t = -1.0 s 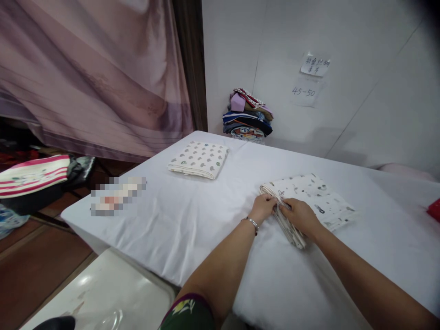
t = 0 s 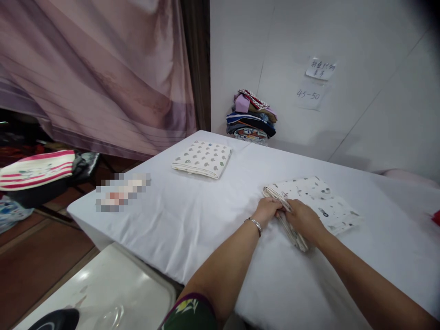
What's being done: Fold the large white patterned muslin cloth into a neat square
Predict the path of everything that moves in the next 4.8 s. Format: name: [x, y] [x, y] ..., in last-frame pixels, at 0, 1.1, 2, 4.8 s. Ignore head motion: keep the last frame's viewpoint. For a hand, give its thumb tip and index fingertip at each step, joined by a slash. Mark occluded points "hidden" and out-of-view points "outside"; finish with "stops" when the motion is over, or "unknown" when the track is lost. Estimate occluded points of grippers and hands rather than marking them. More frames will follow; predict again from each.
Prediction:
white muslin cloth with small mixed prints: [315, 205] [311, 205] [306, 201] [341, 224]
left hand: [281, 206]/[284, 207] [260, 191]/[267, 188] [259, 187]/[263, 183] [357, 280]/[360, 268]
right hand: [289, 210]/[284, 206] [291, 213]/[281, 203] [282, 234]/[272, 214] [384, 219]/[387, 215]

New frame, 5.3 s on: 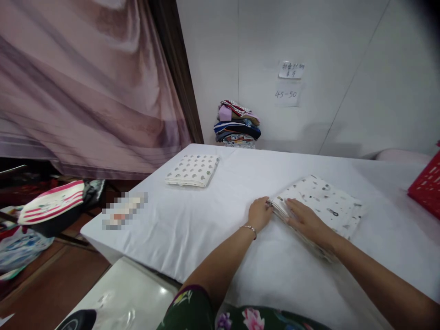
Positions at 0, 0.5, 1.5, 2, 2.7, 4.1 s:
white muslin cloth with small mixed prints: [318, 211] [316, 208] [316, 208] [315, 207] [312, 216] [290, 206]
left hand: [270, 208]/[270, 199] [267, 205]/[270, 204] [266, 204]/[272, 201] [267, 206]/[275, 201] [279, 205]/[284, 205] [253, 186]/[254, 180]
right hand: [286, 219]/[284, 203] [285, 227]/[279, 208] [284, 227]/[278, 207] [284, 227]/[277, 207] [295, 185]/[299, 178] unknown

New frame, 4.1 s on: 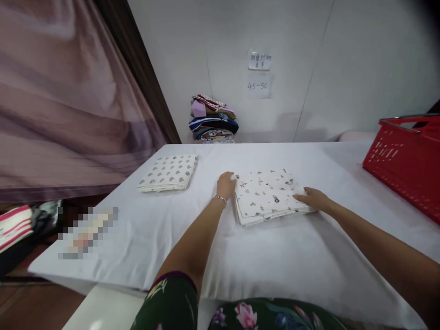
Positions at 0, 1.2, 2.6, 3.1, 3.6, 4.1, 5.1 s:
left hand: [235, 182]/[235, 175] [247, 230]/[247, 225] [248, 227]/[248, 222] [248, 222]/[247, 221] [248, 222]/[247, 222] [250, 227]/[252, 224] [248, 219]/[247, 219]

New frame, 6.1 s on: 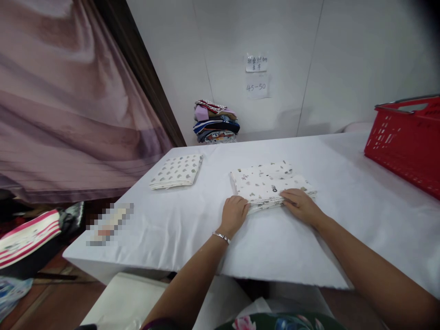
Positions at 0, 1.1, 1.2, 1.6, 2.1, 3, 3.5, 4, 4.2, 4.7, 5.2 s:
left hand: [249, 205]/[248, 205] [251, 214]/[250, 208] [249, 212]/[250, 208] [248, 205]/[247, 204] [247, 207]/[247, 205] [246, 213]/[239, 204] [245, 214]/[241, 206] [247, 212]/[240, 205] [246, 210]/[240, 204] [245, 210]/[239, 202] [243, 205]/[241, 206]
right hand: [286, 201]/[279, 196] [286, 198]/[279, 196] [285, 200]/[278, 196] [286, 201]/[278, 196] [285, 201]/[278, 196] [254, 208]/[248, 204] [251, 210]/[244, 205] [251, 206]/[246, 205] [251, 205]/[246, 204] [251, 214]/[244, 205] [252, 195]/[251, 196]

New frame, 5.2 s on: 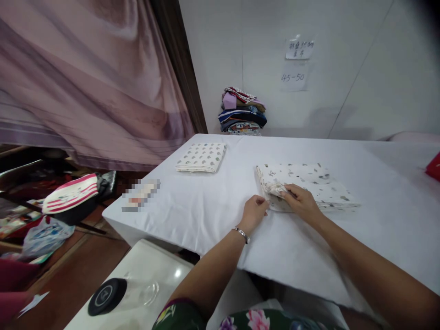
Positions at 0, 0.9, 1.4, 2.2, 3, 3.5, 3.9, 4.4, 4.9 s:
left hand: [269, 201]/[265, 202] [271, 202]/[268, 202] [277, 200]/[268, 196] [277, 202]/[266, 197] [277, 206]/[265, 198] stops
right hand: [283, 193]/[281, 194] [284, 194]/[280, 193] [287, 189]/[285, 187] [280, 207]/[275, 200] [280, 207]/[272, 203] [275, 201]/[271, 201] [281, 193]/[282, 199] [277, 206]/[276, 208] [282, 203]/[281, 208]

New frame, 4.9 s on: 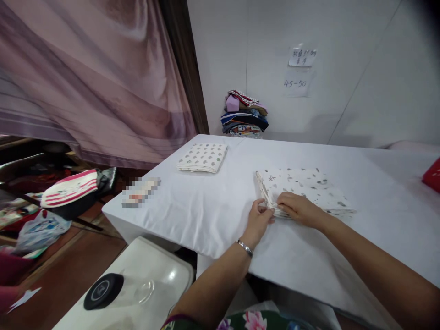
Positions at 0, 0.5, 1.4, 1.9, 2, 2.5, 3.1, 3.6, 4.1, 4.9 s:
left hand: [275, 208]/[266, 201] [277, 211]/[266, 200] [276, 213]/[266, 200] [275, 214]/[267, 200] [275, 214]/[266, 200] [273, 215]/[266, 201] [270, 214]/[272, 209] [272, 214]/[273, 219] [273, 216]/[275, 218] [272, 215]/[270, 215]
right hand: [281, 204]/[280, 209] [280, 210]/[277, 209] [280, 208]/[277, 209] [278, 216]/[275, 207] [278, 217]/[274, 206] [282, 208]/[279, 204] [281, 208]/[279, 204] [281, 211]/[277, 202] [283, 210]/[280, 203] [280, 215]/[278, 204]

